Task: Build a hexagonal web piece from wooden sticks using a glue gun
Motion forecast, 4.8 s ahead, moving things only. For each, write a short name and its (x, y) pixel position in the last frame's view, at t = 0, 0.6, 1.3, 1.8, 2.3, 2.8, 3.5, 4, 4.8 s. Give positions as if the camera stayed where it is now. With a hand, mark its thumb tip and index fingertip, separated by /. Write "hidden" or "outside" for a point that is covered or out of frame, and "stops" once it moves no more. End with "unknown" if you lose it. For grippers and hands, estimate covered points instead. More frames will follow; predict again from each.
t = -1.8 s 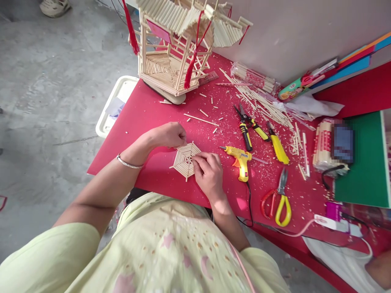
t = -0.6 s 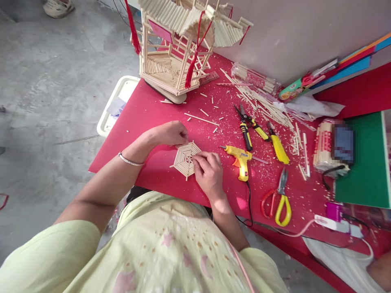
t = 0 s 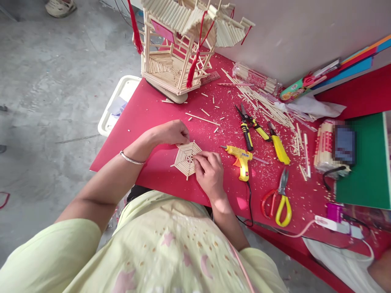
yellow glue gun: (241, 157) (241, 157) (236, 150) (209, 129) (219, 128) (222, 137) (225, 135) (230, 131) (232, 132)
short wooden stick: hidden (185, 144) (177, 141) (170, 138) (177, 121) (178, 128) (181, 132) (183, 138) (182, 140)
left hand: (185, 143)/(181, 145) (188, 145)/(184, 146) (181, 140)/(179, 141) (171, 137)/(171, 140) (179, 117)/(175, 126) (177, 126)/(173, 133) (183, 130)/(177, 136) (185, 134)/(182, 139) (187, 137)/(181, 142)
right hand: (197, 161)/(192, 157) (231, 167)/(232, 156) (238, 165)/(240, 156) (209, 140)/(216, 130) (212, 139)/(224, 130) (219, 148)/(232, 140) (221, 145)/(235, 136) (224, 142)/(237, 135) (226, 143)/(238, 138)

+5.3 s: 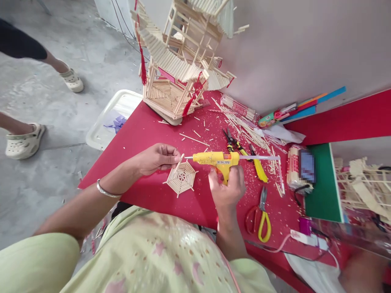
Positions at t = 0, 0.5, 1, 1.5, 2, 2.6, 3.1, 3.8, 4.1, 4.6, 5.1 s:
yellow glue gun: (219, 160) (236, 178) stops
left hand: (183, 160)/(177, 163) (178, 161)/(175, 161) (182, 157)/(178, 159) (183, 157)/(179, 160) (181, 157)/(179, 160) (182, 159)/(178, 161) (181, 159)/(178, 162) (182, 159)/(178, 162) (182, 160)/(179, 162) (181, 158)/(177, 161) (172, 159)/(175, 163)
right hand: (216, 168)/(225, 165) (232, 182)/(243, 182) (184, 189)/(184, 177) stops

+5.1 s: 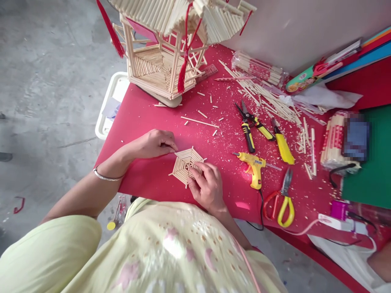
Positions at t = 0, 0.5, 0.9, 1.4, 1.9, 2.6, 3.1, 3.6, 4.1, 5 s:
hexagonal wooden stick web: (188, 166) (188, 166) (188, 166) (188, 166) (188, 167) (195, 169) (203, 170) (201, 174) (195, 167) (188, 166)
left hand: (174, 149)/(178, 152) (174, 150)/(178, 154) (175, 150)/(178, 154) (175, 150)/(178, 154) (172, 144)/(169, 147) (187, 174)/(182, 169) (199, 184)/(195, 165) (198, 178)/(193, 172) (198, 174)/(193, 160) (195, 169)/(192, 151)
right hand: (191, 179)/(189, 169) (191, 179)/(189, 168) (191, 179)/(189, 168) (191, 179)/(189, 169) (192, 179)/(191, 167) (204, 175)/(215, 160) (216, 178)/(215, 175) (220, 184)/(214, 178) (208, 184)/(206, 182) (205, 185)/(201, 180)

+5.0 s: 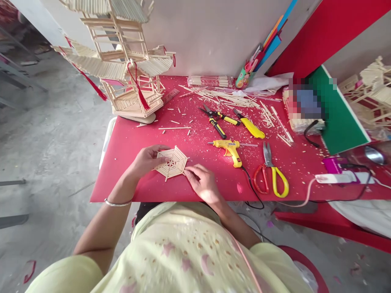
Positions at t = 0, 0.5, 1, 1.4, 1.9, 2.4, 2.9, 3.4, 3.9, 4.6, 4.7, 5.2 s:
long wooden stick: hidden hidden hidden hidden hidden (227, 94) (212, 97) (166, 142) (166, 146) stops
left hand: (171, 159)/(170, 150) (171, 150)/(170, 152) (204, 162)/(197, 170) (190, 148)/(192, 147) (174, 132)/(172, 136) (171, 132)/(169, 137) (167, 127)/(168, 124) (158, 145)/(162, 146) (158, 146)/(159, 148) (159, 146)/(160, 147) (158, 146)/(160, 148) (157, 147)/(159, 150)
right hand: (185, 172)/(183, 170) (218, 153)/(210, 147) (220, 151)/(211, 144) (220, 137)/(215, 136) (229, 98)/(228, 100) (233, 99)/(231, 98) (211, 97)/(212, 98) (191, 151)/(192, 145) (187, 157)/(183, 154) (183, 154)/(181, 150) stops

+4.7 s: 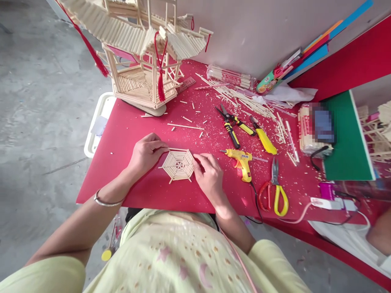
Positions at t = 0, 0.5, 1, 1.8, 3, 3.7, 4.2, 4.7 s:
long wooden stick: (175, 149) (176, 150) (175, 150) (174, 150) hidden (182, 117) (174, 115) (181, 134)
black and yellow snips: (230, 121) (230, 121) (230, 121) (230, 121) (230, 121) (237, 113) (225, 135) (200, 136)
right hand: (196, 162)/(193, 156) (195, 161)/(192, 154) (195, 162)/(191, 151) (195, 164)/(186, 150) (239, 151)/(252, 135) (236, 129)/(247, 116) (225, 141)/(211, 140) (192, 155)/(197, 148)

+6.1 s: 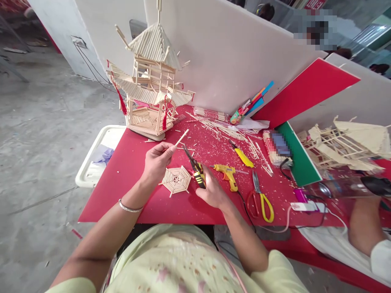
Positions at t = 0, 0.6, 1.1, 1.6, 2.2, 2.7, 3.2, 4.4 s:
long wooden stick: (180, 139) (189, 147) (190, 146) (192, 152) (193, 155) (194, 156) hidden hidden
black and yellow snips: (196, 167) (192, 164) (193, 162) (195, 166) (196, 168) (198, 174) (205, 171) (241, 154)
left hand: (177, 148)/(175, 150) (182, 153)/(179, 155) (183, 155)/(184, 156) (184, 159)/(182, 164) (184, 164)/(184, 167) (186, 162)/(184, 169) (185, 152)/(184, 153) (209, 127)/(209, 130)
right hand: (199, 188)/(194, 167) (194, 182)/(193, 159) (197, 177)/(195, 166) (201, 180)/(197, 161) (203, 183)/(197, 161) (201, 192)/(193, 171) (206, 189)/(197, 173) (240, 167)/(239, 152)

